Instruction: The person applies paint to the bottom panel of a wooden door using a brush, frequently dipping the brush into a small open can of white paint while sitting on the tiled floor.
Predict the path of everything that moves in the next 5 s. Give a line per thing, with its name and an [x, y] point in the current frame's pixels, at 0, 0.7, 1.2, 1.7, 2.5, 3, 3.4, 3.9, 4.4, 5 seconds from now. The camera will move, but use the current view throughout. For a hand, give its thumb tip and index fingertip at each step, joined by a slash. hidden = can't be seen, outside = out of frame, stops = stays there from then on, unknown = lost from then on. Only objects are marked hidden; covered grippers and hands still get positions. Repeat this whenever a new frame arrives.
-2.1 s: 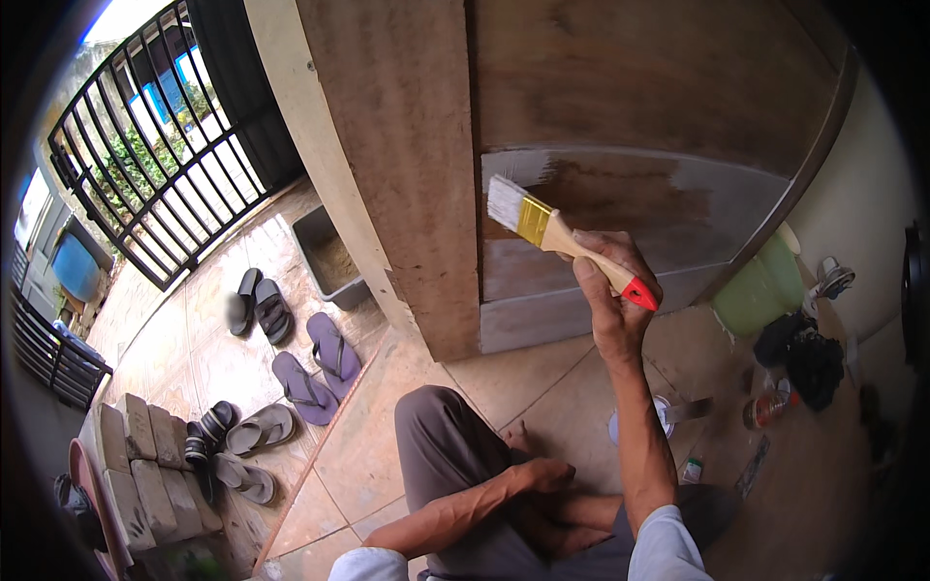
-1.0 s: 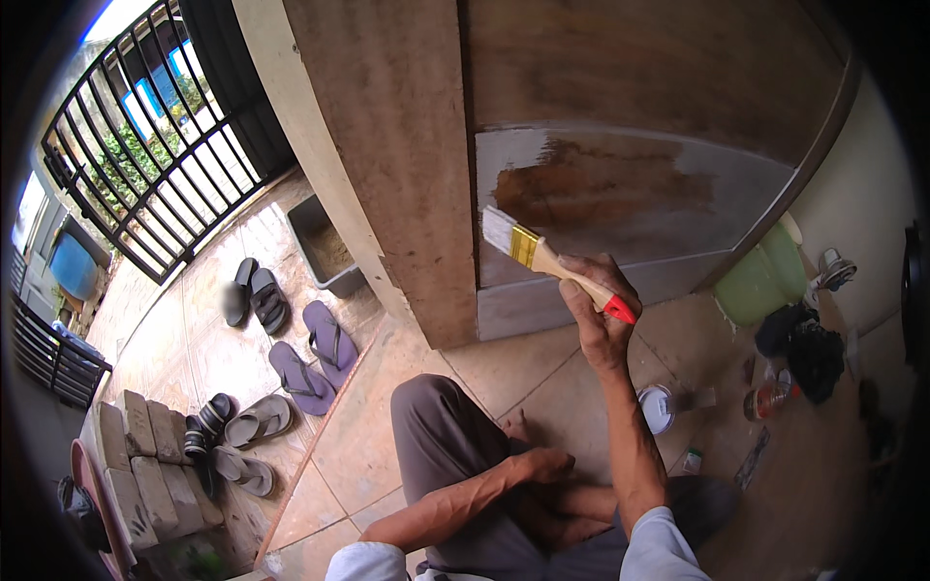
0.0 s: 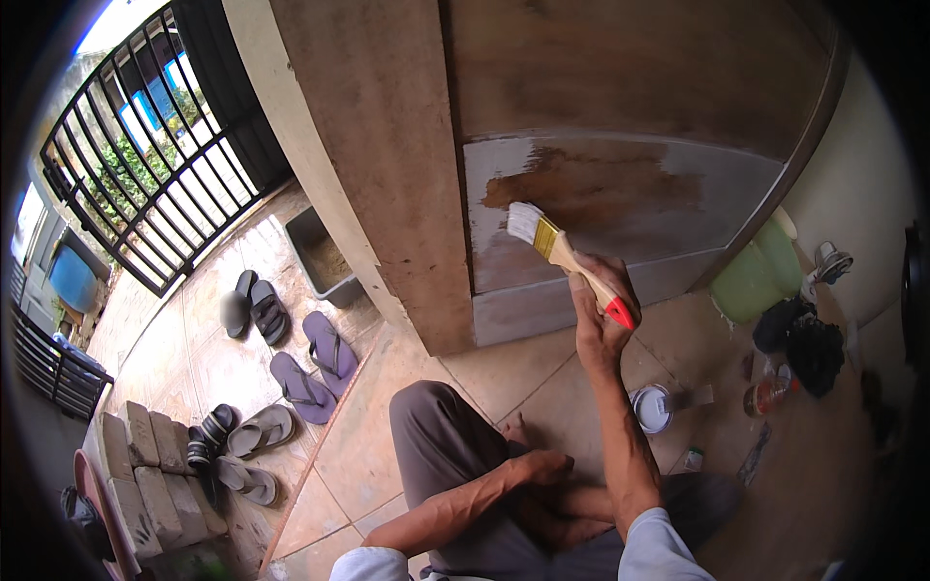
wooden paintbrush with red tip: [562, 253] [540, 227] [675, 198] [634, 196] [669, 209] [716, 224] [720, 361] [675, 404] [677, 403] [662, 435]
right hand: [574, 278]/[575, 261] [560, 249]/[562, 227] [674, 223]/[686, 199] [640, 222]/[649, 203] [672, 231]/[678, 213] [734, 241]/[732, 228] [732, 372]/[732, 358] [673, 403]/[676, 403] [679, 400]/[681, 399] [665, 443]/[665, 432]

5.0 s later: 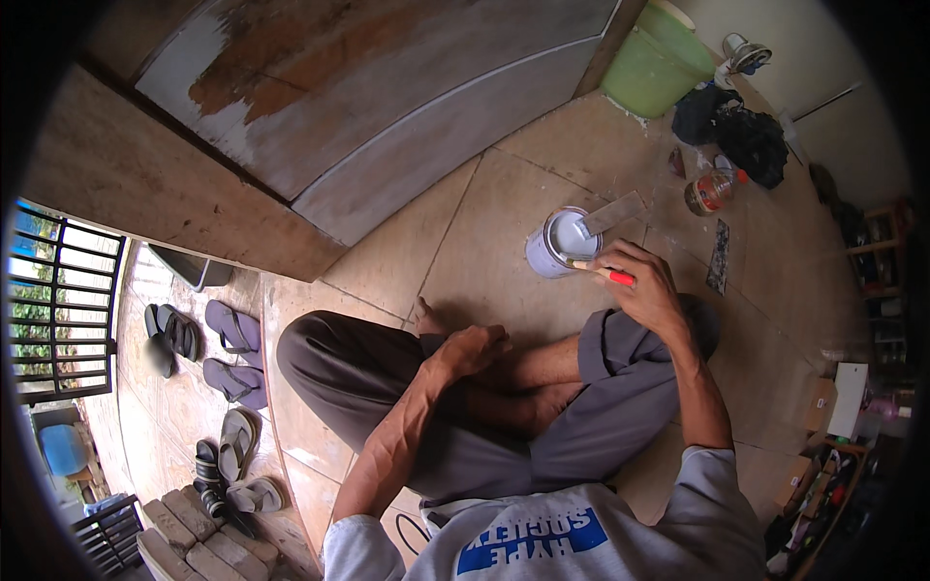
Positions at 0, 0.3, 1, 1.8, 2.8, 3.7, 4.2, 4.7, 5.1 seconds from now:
wooden paintbrush with red tip: [597, 269] [613, 256] [621, 258] [616, 261] outside [298, 16] outside outside [252, 36]
left hand: [507, 346]/[502, 342] [507, 346]/[502, 342] [515, 355]/[513, 350] outside/[601, 570] [508, 365]/[505, 353] stops
right hand: [604, 278]/[600, 264] [621, 266]/[618, 254] [650, 254]/[637, 256] [643, 262]/[621, 263] [469, 17]/outside [313, 45]/[302, 1] [347, 32]/outside outside [277, 45]/[263, 15]

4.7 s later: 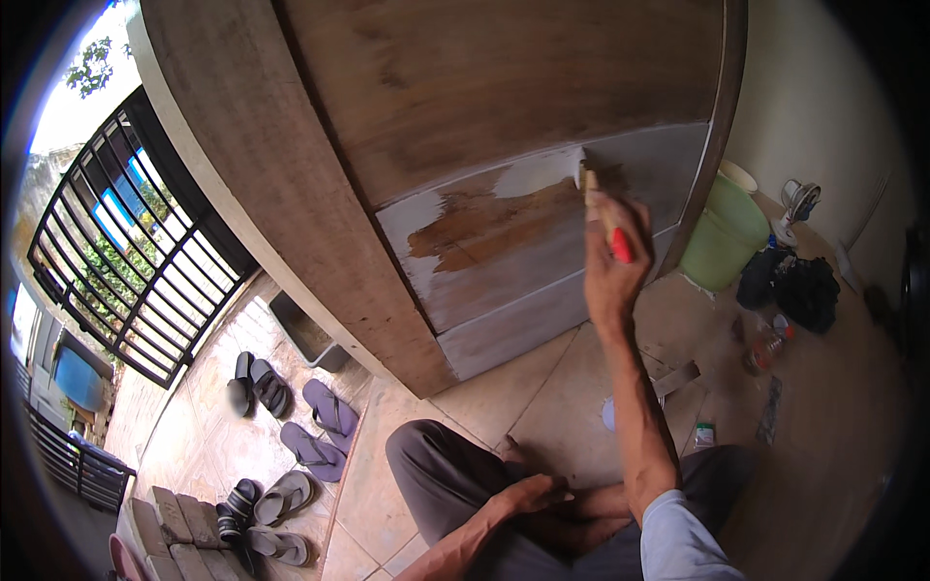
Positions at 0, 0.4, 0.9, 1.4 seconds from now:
wooden paintbrush with red tip: [597, 200] [475, 236] [447, 245] [568, 202]
right hand: [592, 213]/[594, 194] [488, 248]/[485, 227] [449, 270]/[440, 241] [569, 228]/[571, 204]

